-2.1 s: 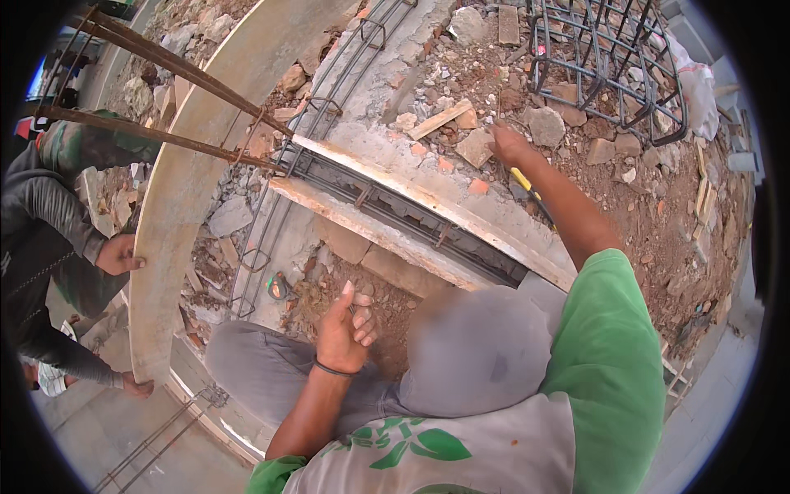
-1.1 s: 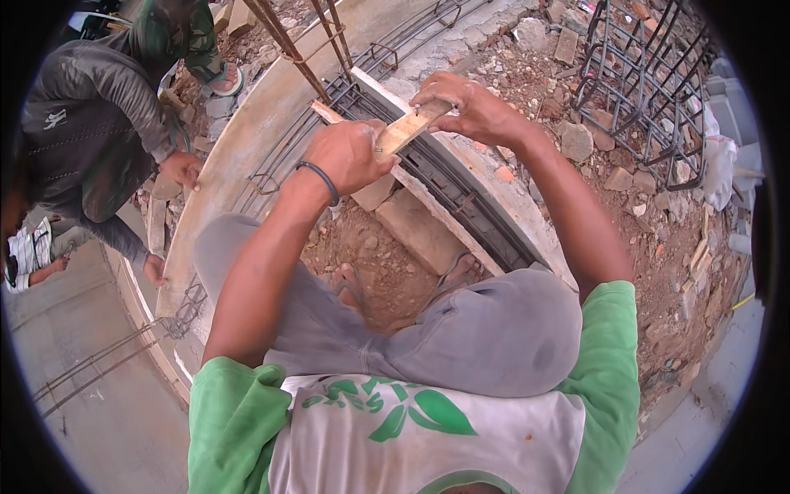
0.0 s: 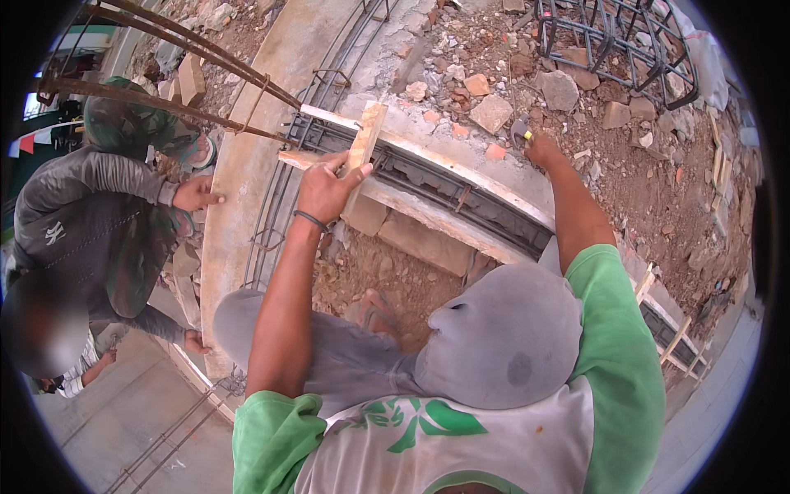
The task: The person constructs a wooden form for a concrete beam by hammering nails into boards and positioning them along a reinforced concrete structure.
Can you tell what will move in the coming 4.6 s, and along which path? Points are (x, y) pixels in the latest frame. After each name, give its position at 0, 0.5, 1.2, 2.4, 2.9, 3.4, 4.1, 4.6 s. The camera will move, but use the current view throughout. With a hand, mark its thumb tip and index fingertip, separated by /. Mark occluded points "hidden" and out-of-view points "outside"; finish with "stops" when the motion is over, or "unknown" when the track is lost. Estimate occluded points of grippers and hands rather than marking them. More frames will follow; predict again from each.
short wooden strip: (363, 143) (357, 138) (377, 133) (366, 138) (371, 135) (378, 139) (380, 132) (383, 131)
yellow-handled claw hammer: (531, 140) (531, 140) (531, 140) (532, 112) (477, 119) (429, 119) (418, 90) (450, 103)
left hand: (366, 169)/(348, 157) (369, 170)/(347, 156) (377, 163)/(355, 146) (371, 166)/(348, 155) (373, 160)/(350, 148) (381, 165)/(361, 152) (377, 168)/(356, 157) (382, 164)/(363, 153)
right hand: (527, 153)/(533, 148) (551, 117)/(551, 118) (625, 258)/(610, 269) (537, 139)/(540, 133) (496, 154)/(500, 141) (442, 150)/(459, 141) (423, 133)/(445, 122) (437, 152)/(450, 131)

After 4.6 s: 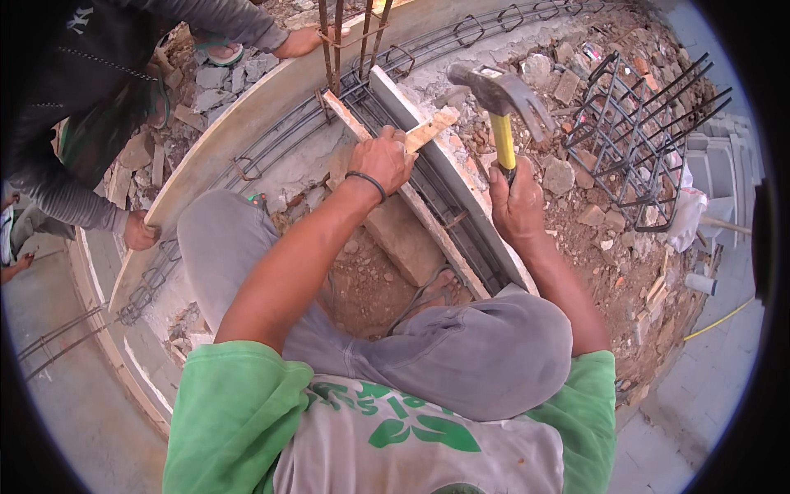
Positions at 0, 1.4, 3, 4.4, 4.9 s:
short wooden strip: (427, 131) (418, 134) (406, 149) (422, 148) (419, 146)
yellow-handled claw hammer: (504, 142) (491, 134) (474, 187) (440, 199) (444, 202)
left hand: (412, 156)/(399, 138) (404, 161)/(396, 141) (389, 181)/(373, 191) (399, 176)/(397, 171) (400, 179)/(397, 171)
right hand: (484, 172)/(496, 162) (473, 151)/(482, 155) (448, 206)/(450, 209) (449, 218)/(461, 215) (459, 222)/(474, 216)

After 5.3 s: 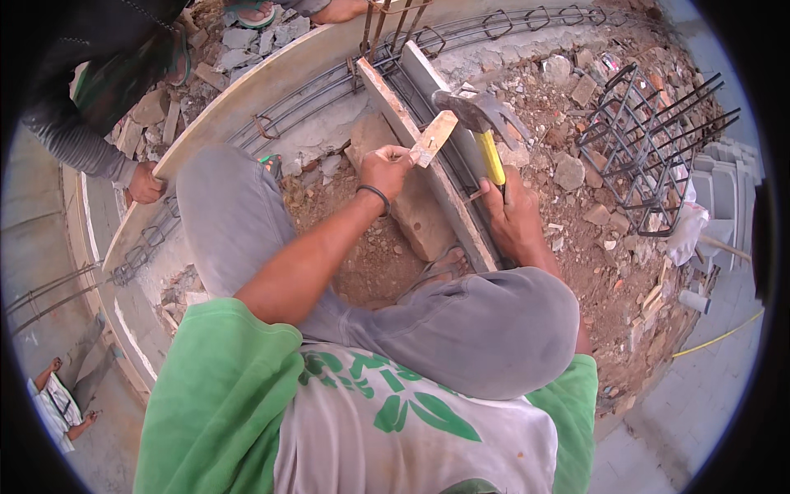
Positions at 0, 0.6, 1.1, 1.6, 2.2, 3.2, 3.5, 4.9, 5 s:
yellow-handled claw hammer: (491, 158) (488, 156) (464, 168) (514, 160) (491, 159) (459, 168) (464, 170) (533, 437) (535, 426)
left hand: (415, 157)/(411, 157) (411, 150)/(406, 152) (414, 151)/(407, 152) (414, 155)/(409, 155) (413, 150)/(407, 152) (411, 153)/(407, 154) (411, 154)/(410, 156) (458, 366)/(444, 386) (487, 412)/(469, 430)
right hand: (484, 185)/(495, 179) (480, 180)/(489, 173) (481, 181)/(492, 176) (488, 177)/(496, 177) (474, 177)/(486, 174) (470, 190)/(484, 187) (473, 190)/(486, 187) (526, 450)/(522, 444) (523, 460)/(527, 436)

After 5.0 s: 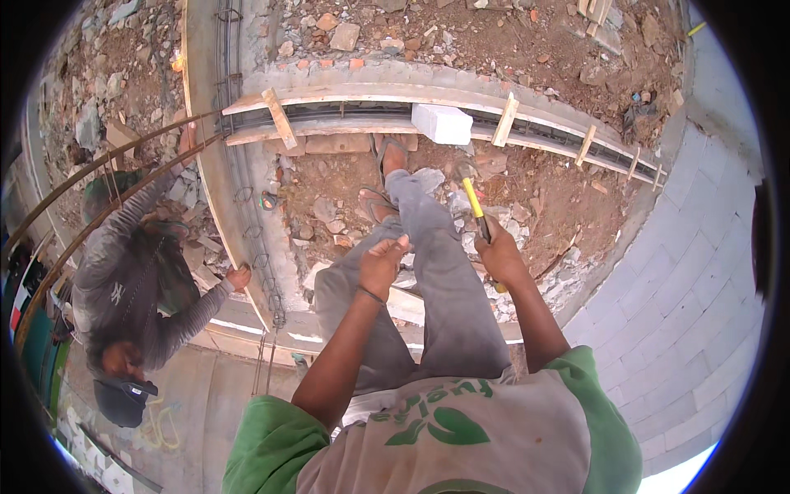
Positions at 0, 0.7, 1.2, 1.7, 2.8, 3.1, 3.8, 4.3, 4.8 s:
yellow-handled claw hammer: (478, 210) (356, 243) (338, 178) (342, 174) stops
white lightweight concrete block: (442, 123) (442, 123) (442, 123) (442, 123) (442, 123) (442, 123) (427, 122) (389, 123) (322, 109)
left hand: (403, 236)/(406, 248) (346, 219)/(355, 224) (348, 176)/(342, 183) (334, 158)/(339, 166) (329, 122)/(316, 121) (321, 134)/(313, 129) (361, 124)/(346, 112) (355, 126)/(340, 116) (345, 137)/(327, 124)
right hand: (478, 240)/(480, 219) (377, 188)/(377, 170) (372, 119)/(369, 103) (374, 112)/(378, 101) (349, 58)/(357, 42) (350, 74)/(358, 56) (445, 130)/(421, 90) (367, 127)/(354, 86) (339, 116)/(310, 76)

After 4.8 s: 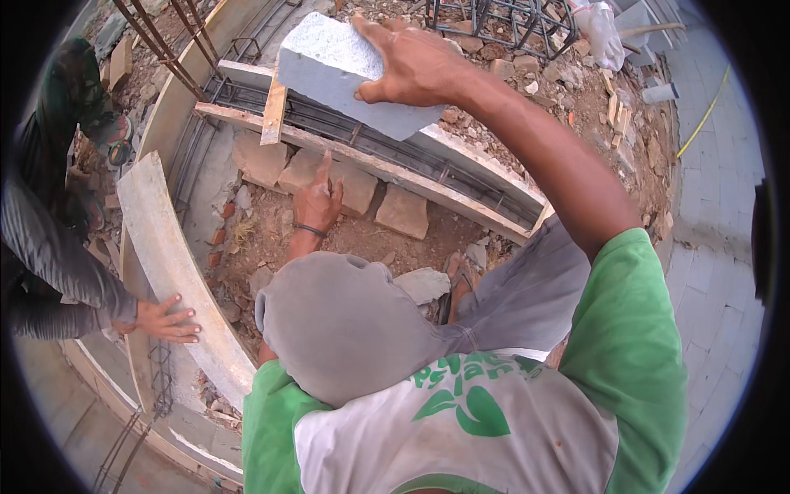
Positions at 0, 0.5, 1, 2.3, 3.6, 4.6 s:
white lightweight concrete block: (352, 77) (389, 253) (399, 242) stops
left hand: (339, 180)/(325, 152) (226, 237)/(258, 240) (94, 280)/(164, 318) (382, 72)/(360, 73) (496, 86)/(467, 91) (391, 282)/(381, 267)
right hand: (372, 93)/(365, 25) (389, 261)/(383, 218) (391, 224)/(372, 178) (584, 258)/(594, 271) (594, 149)/(591, 135) unknown

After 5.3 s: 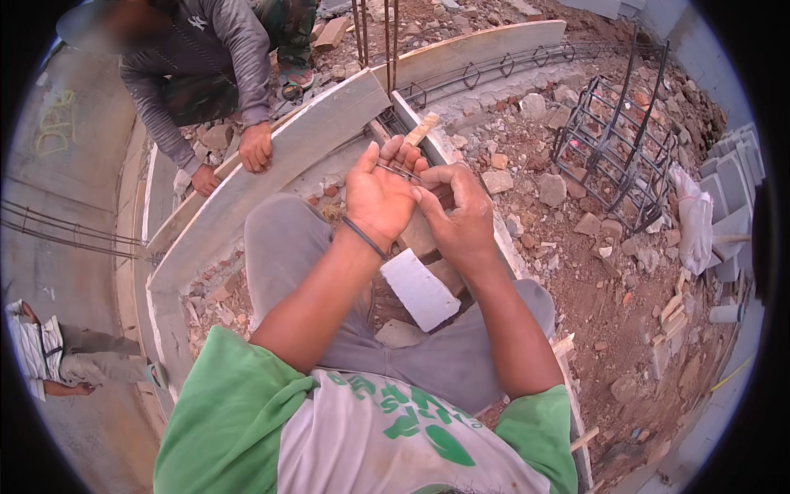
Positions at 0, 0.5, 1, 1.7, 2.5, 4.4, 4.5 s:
bunch of steel nails: (397, 172) (355, 213) (372, 226) (459, 280) hidden hidden hidden
left hand: (375, 146)/(401, 143) (324, 189)/(347, 191) (336, 207)/(369, 208) (460, 247)/(467, 250) (233, 248)/(252, 260) unknown
right hand: (425, 192)/(432, 180) (376, 232)/(387, 225) (394, 240)/(394, 228) (529, 241)/(527, 239) (536, 470)/(528, 467) (629, 331)/(622, 329) (626, 323)/(618, 321)

